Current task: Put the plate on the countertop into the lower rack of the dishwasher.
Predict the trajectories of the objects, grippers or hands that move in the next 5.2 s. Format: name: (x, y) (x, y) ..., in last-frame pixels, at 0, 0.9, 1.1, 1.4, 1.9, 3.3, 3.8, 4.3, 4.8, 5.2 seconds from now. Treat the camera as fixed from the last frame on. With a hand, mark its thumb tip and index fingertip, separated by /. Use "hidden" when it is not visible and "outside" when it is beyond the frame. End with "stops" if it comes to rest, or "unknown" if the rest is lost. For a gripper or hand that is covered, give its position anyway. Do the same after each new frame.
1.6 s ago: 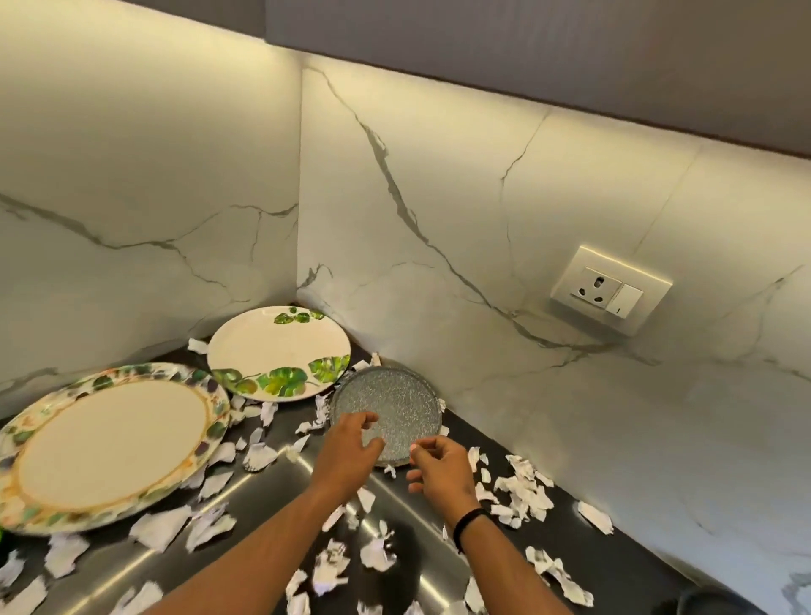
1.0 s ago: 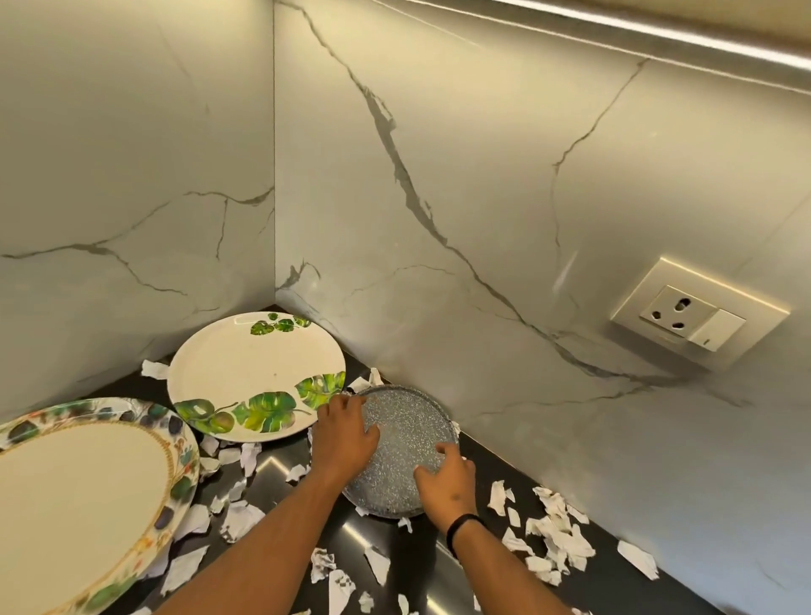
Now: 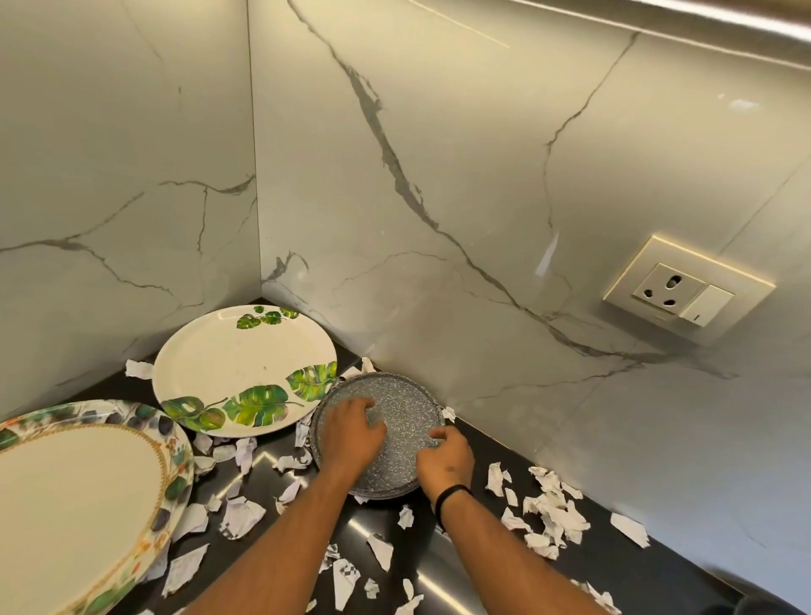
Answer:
grey speckled plate: (383, 434) (474, 495) (558, 603) outside hidden hidden outside outside outside outside
left hand: (383, 418)/(372, 401) (386, 443)/(391, 463) (454, 506)/(465, 528) outside unknown
right hand: (420, 457)/(425, 437) (562, 500)/(558, 462) (665, 612)/(661, 585) outside unknown

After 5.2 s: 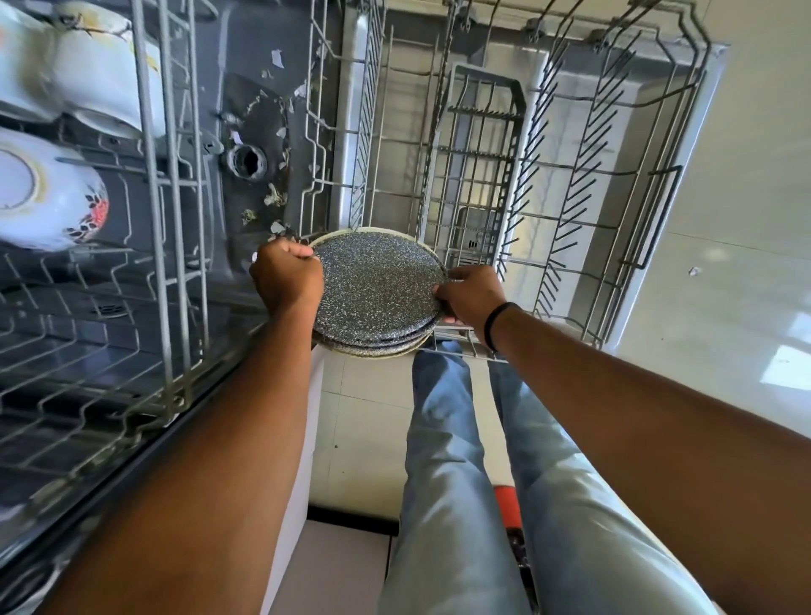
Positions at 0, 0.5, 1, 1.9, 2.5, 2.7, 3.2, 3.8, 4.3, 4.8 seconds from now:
grey speckled plate: (376, 287) (388, 271) (377, 264) (403, 378) stops
left hand: (308, 260)/(310, 252) (332, 260)/(327, 244) (338, 260)/(319, 244) (415, 237)/(343, 183) unknown
right hand: (435, 298)/(439, 282) (454, 294)/(447, 290) (432, 287)/(437, 283) unknown

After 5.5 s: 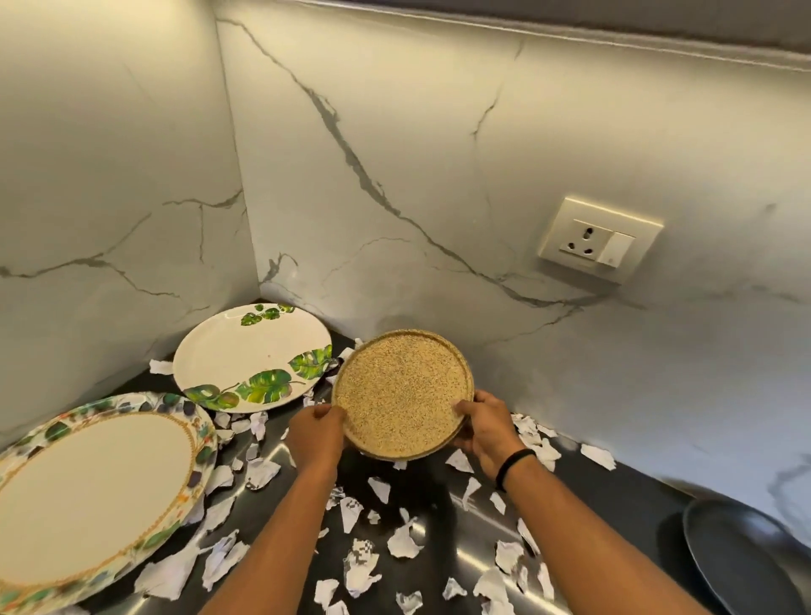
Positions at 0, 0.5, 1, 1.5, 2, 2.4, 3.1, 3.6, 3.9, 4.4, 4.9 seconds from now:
tan speckled plate: (403, 394) (553, 528) outside hidden hidden hidden outside outside outside outside outside
left hand: (342, 411)/(345, 413) (478, 486)/(486, 490) outside unknown
right hand: (457, 409)/(451, 398) (643, 531)/(632, 539) outside unknown

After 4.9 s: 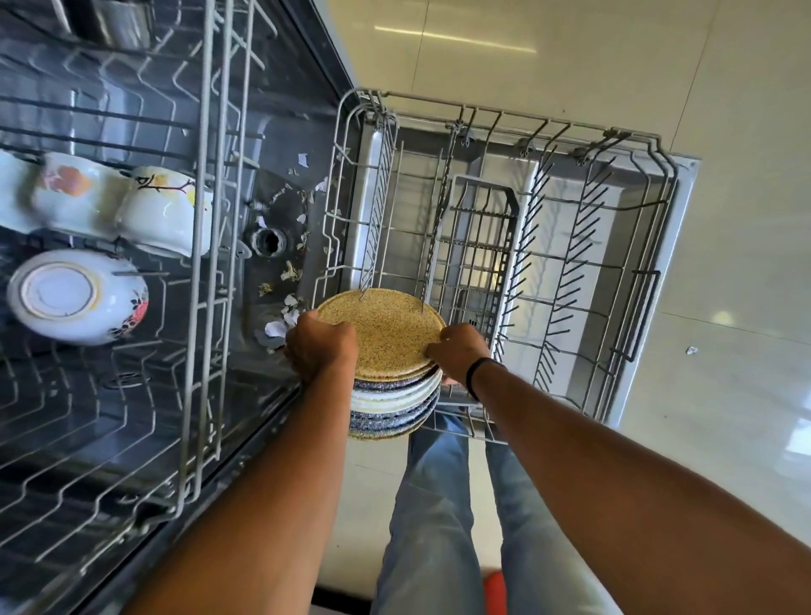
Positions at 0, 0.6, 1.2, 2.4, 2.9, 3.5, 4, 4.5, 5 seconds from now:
left hand: (344, 329)/(324, 311) (379, 359)/(334, 333) unknown
right hand: (425, 351)/(433, 346) (452, 365)/(454, 378) unknown

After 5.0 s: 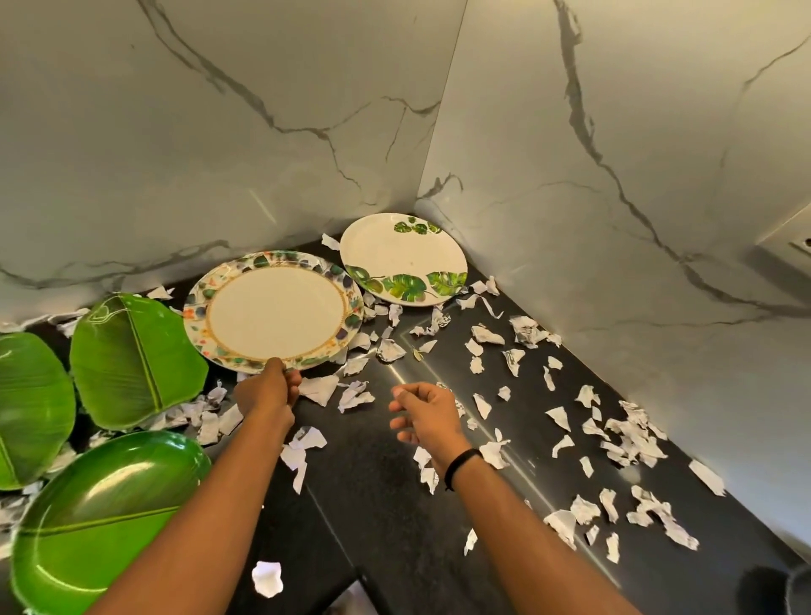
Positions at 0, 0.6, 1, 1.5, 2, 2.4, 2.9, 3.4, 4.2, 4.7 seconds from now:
large white plate with floral rim: (274, 311) (282, 314) (386, 341) (557, 480) outside outside hidden hidden outside outside
left hand: (279, 365)/(283, 369) (255, 377)/(264, 386) (303, 392)/(308, 408) (459, 455)/(464, 482) (615, 546)/(631, 572) outside unknown
right hand: (395, 392)/(392, 395) (447, 359)/(442, 360) (524, 360)/(518, 360) (674, 509)/(657, 503) outside outside unknown

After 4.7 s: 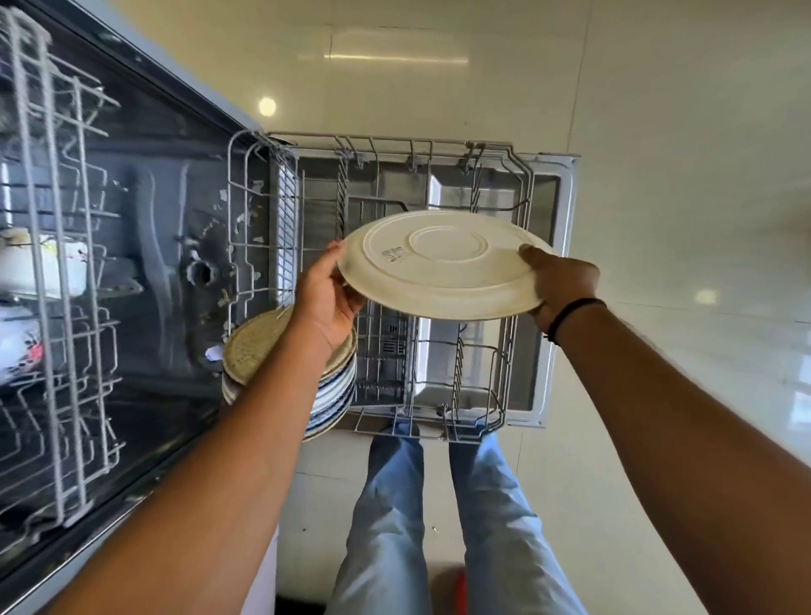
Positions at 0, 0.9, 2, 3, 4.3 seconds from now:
large white plate with floral rim: (446, 264) (438, 238) (462, 236) (477, 195) (471, 193)
left hand: (347, 249)/(359, 250) (367, 221)/(363, 225) (380, 234)/(374, 237) (382, 179)/(388, 174) (371, 172)/(377, 166)
right hand: (511, 245)/(534, 257) (507, 229)/(530, 236) (529, 216)/(545, 214) (570, 204)/(548, 201) (564, 203)/(548, 197)

